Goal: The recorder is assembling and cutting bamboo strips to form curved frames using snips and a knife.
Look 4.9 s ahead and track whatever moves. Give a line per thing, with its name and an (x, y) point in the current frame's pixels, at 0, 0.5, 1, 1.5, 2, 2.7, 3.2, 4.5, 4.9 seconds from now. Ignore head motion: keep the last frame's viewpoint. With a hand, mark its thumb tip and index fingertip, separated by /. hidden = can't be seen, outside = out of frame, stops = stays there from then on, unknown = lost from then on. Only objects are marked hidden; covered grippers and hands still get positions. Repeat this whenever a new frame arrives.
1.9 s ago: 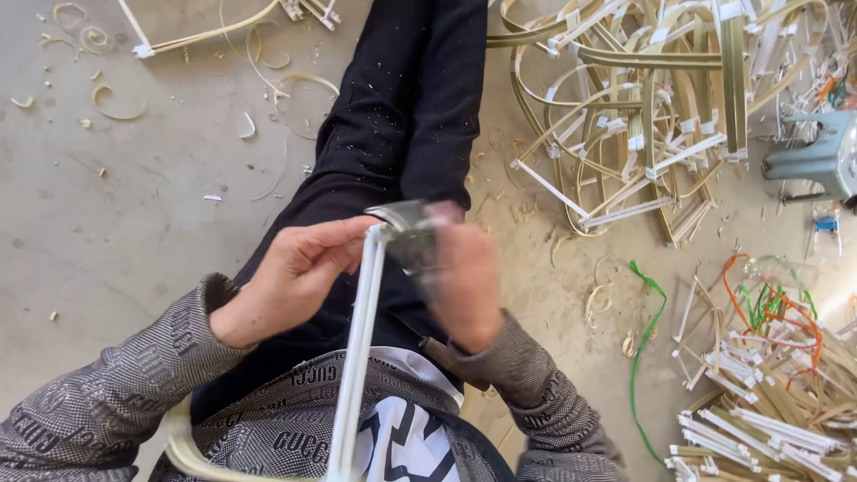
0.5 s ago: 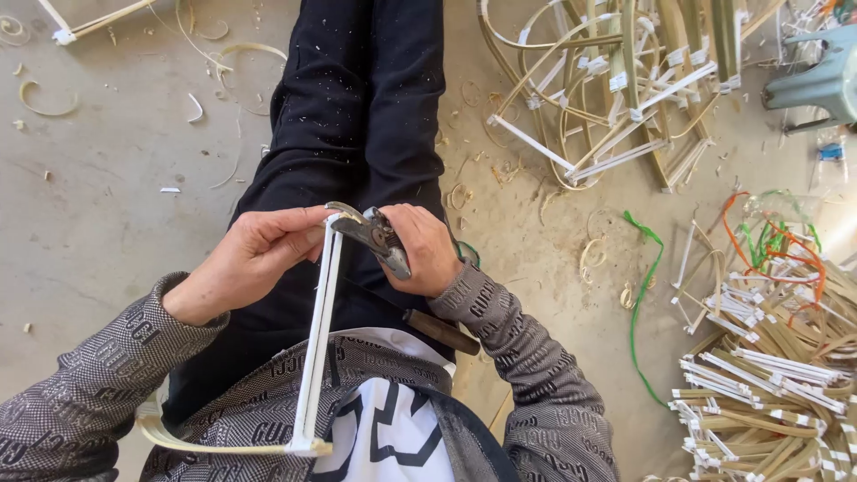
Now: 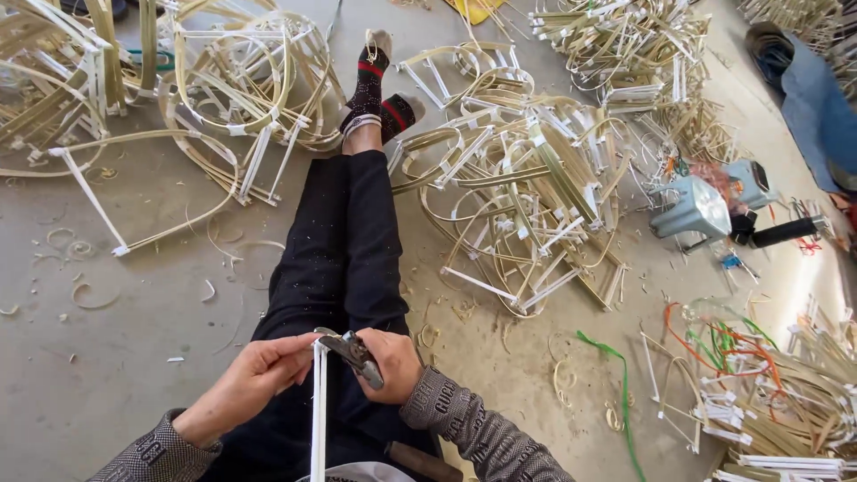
curved bamboo frame with white crossbar: (319, 415) (305, 424) (292, 406) (315, 314) (308, 384) (300, 460) (317, 460) outside (307, 466)
red-handled pruning snips: (359, 357) (354, 366) (365, 336) (404, 285) (393, 299) (392, 342) (378, 363) (358, 372) (370, 351)
left hand: (307, 356)/(328, 336) (307, 366)/(328, 349) (271, 342)/(291, 313) (266, 319)/(261, 258) (302, 325)/(329, 297) (304, 345)/(322, 323) (312, 360)/(329, 340) (316, 369)/(334, 349) (303, 355)/(320, 336)
right hand: (355, 364)/(355, 342) (345, 379)/(348, 346) (355, 353)/(361, 337) (371, 295)/(370, 277) (358, 321)/(363, 291) (364, 365)/(356, 356) (359, 380)/(355, 366) (354, 382)/(357, 332) (364, 365)/(367, 348)

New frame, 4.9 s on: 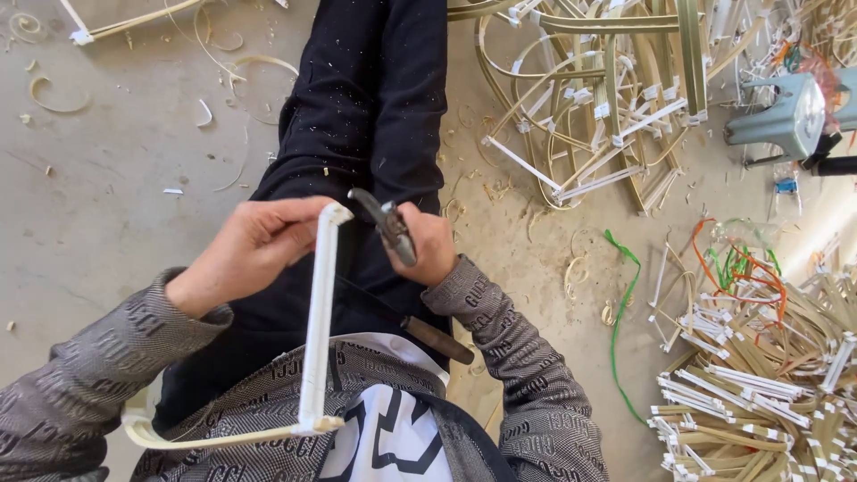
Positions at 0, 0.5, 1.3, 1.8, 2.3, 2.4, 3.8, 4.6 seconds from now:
curved bamboo frame with white crossbar: (316, 348) (167, 212) (370, 191) (335, 211) (365, 226) (378, 238) (415, 288) (415, 289)
red-handled pruning snips: (390, 228) (365, 170) stops
wooden-handled knife: (418, 328) (418, 328) (418, 328) (418, 328) (379, 286) (374, 267) (361, 315) (368, 315)
left hand: (317, 228)/(339, 209) (137, 92)/(154, 55) (322, 222)/(332, 100) (343, 261)/(360, 241) (291, 253)/(311, 218) (286, 253)/(304, 215) (322, 287)/(349, 271) (320, 282)/(346, 276)
right hand: (381, 243)/(388, 226) (367, 240)/(375, 177) (391, 216)/(378, 195) (366, 240)/(363, 200) (363, 292)/(352, 268) (368, 280)/(362, 269) (348, 300)/(334, 256) (352, 295)/(337, 254)

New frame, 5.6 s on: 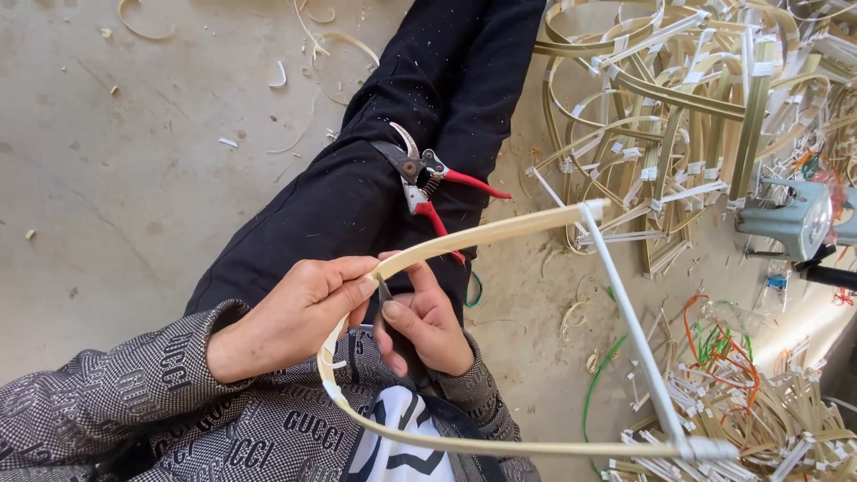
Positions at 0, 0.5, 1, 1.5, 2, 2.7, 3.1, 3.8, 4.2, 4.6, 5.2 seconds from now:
curved bamboo frame with white crossbar: (482, 315) (442, 303) (424, 302) (378, 280) (383, 285) (382, 279) (388, 281) (380, 285) (378, 292) (371, 312) (371, 323)
wooden-handled knife: (396, 321) (429, 288) (383, 304) (434, 249) (395, 281) (389, 275) (384, 278) (379, 275) (435, 249) (420, 276) (390, 299)
left hand: (371, 282)/(385, 294) (357, 278)/(379, 277) (345, 270)/(362, 270) (308, 276)/(324, 273) (314, 273)/(329, 266) (313, 273)/(330, 267) (316, 266)/(334, 265) (307, 272)/(324, 274) (301, 276)/(320, 275) (326, 267)/(348, 261) (317, 269)/(340, 257)
right hand: (392, 305)/(382, 258) (422, 273)/(414, 237) (373, 292)/(365, 262) (420, 262)/(414, 227) (381, 275)/(375, 236) (375, 276)/(364, 241) (375, 281)/(369, 241) (380, 270)/(381, 237) (411, 257)/(400, 236) (406, 275)/(396, 249) (379, 286)/(358, 254)

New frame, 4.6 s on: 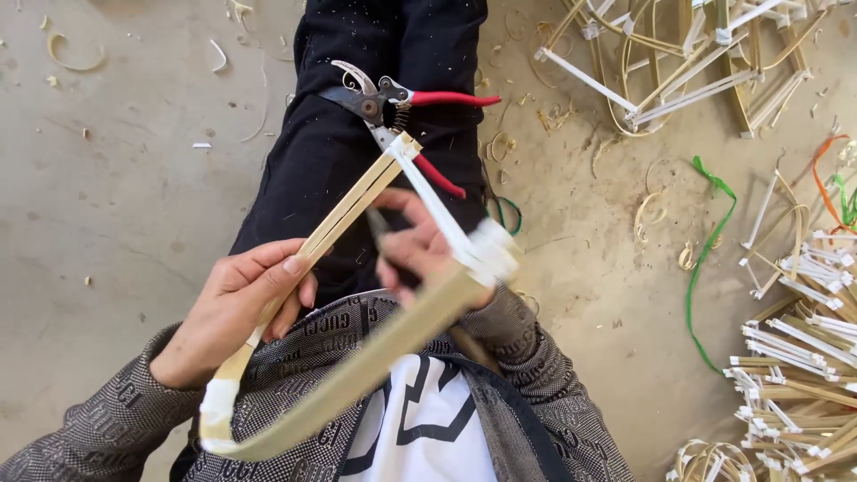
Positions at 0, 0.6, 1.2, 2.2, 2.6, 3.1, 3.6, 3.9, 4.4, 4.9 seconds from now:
curved bamboo frame with white crossbar: (362, 295) (368, 304) (351, 310) (349, 321) (342, 307) (413, 204) (423, 245) (298, 148) (287, 147) (286, 136)
wooden-handled knife: (391, 248) (367, 282) (379, 266) (368, 258) (401, 243) (406, 283) stops
green-handled scissors: (503, 210) (503, 210) (503, 210) (503, 210) (503, 210) (503, 210) (503, 210) (503, 210) (493, 217) (466, 211)
left hand: (295, 264)/(326, 248) (290, 267)/(319, 247) (289, 274)/(318, 256) (287, 278)/(315, 260) (271, 265)/(297, 248) (292, 294)/(270, 227) (315, 340)/(304, 280) (185, 279)/(208, 230) (144, 200)/(170, 213) (263, 259)/(296, 227)
right hand: (381, 250)/(367, 224) (356, 268)/(332, 239) (365, 265)/(346, 234) (359, 270)/(346, 246) (399, 219)/(383, 178) (396, 230)/(388, 177) (392, 225)/(387, 163) (480, 176)/(497, 125) (487, 242)/(500, 228) (454, 248)/(497, 176)

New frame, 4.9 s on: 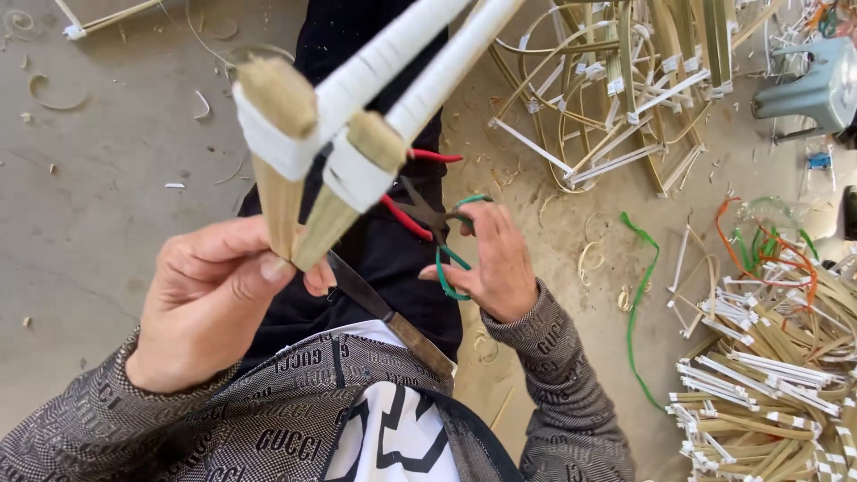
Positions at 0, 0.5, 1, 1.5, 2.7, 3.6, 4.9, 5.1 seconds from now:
curved bamboo frame with white crossbar: (335, 147) (300, 93) (409, 159) (755, 35) (675, 80) stops
curved bamboo frame with white crossbar: (104, 16) (104, 16) (104, 16) (104, 16) (313, 26) (355, 182) (380, 189) (381, 194)
green-handled scissors: (439, 230) (475, 236) (446, 295) stops
left hand: (272, 264)/(303, 237) (241, 235)/(268, 227) (292, 204)/(318, 185) (105, 38)/(129, 52) (277, 163)/(295, 116) (326, 219)/(321, 223) (352, 202)/(352, 202) (360, 230)/(374, 164)
right hand: (424, 273)/(460, 209) (457, 239)/(482, 222) (477, 218)/(456, 195) (620, 160)/(610, 130) (379, 154)/(357, 118) (377, 212)/(388, 217) (379, 224)/(384, 186) (395, 216)/(407, 171)

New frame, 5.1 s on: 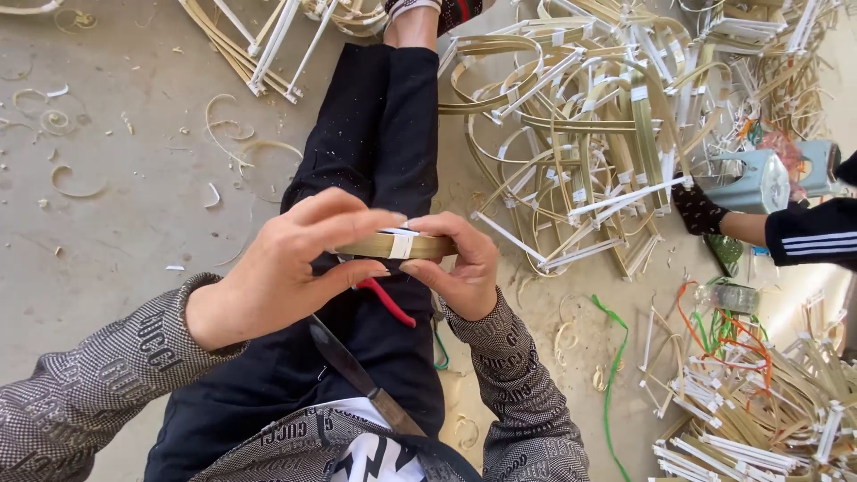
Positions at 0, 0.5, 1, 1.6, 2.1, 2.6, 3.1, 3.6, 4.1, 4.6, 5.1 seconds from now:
curved bamboo frame with white crossbar: (399, 244) (407, 213) (321, 91) (454, 234) (314, 224) (395, 268) (420, 283) (425, 287) (423, 280) (429, 358) (432, 353)
wooden-handled knife: (364, 386) (364, 386) (364, 386) (364, 386) (360, 349) (349, 306) (346, 305) (350, 307) (345, 318) (341, 358) (335, 360)
left hand: (376, 273)/(391, 220) (382, 228)/(401, 200) (253, 61)/(280, 36) (356, 211)/(376, 207) (274, 245)/(297, 236) (304, 283)/(320, 264) (315, 293)/(333, 279) (310, 296)/(328, 282) (316, 299)/(332, 286) (314, 348)/(328, 336) (307, 353)/(322, 341)
right hand: (402, 263)/(414, 225) (410, 228)/(416, 198) (580, 196)/(581, 171) (394, 196)/(390, 191) (337, 337)/(340, 299) (344, 329)/(344, 281) (342, 321)/(334, 271) (351, 324)/(337, 271) (339, 332)/(332, 295) (327, 365)/(324, 335) (320, 360)/(314, 332)

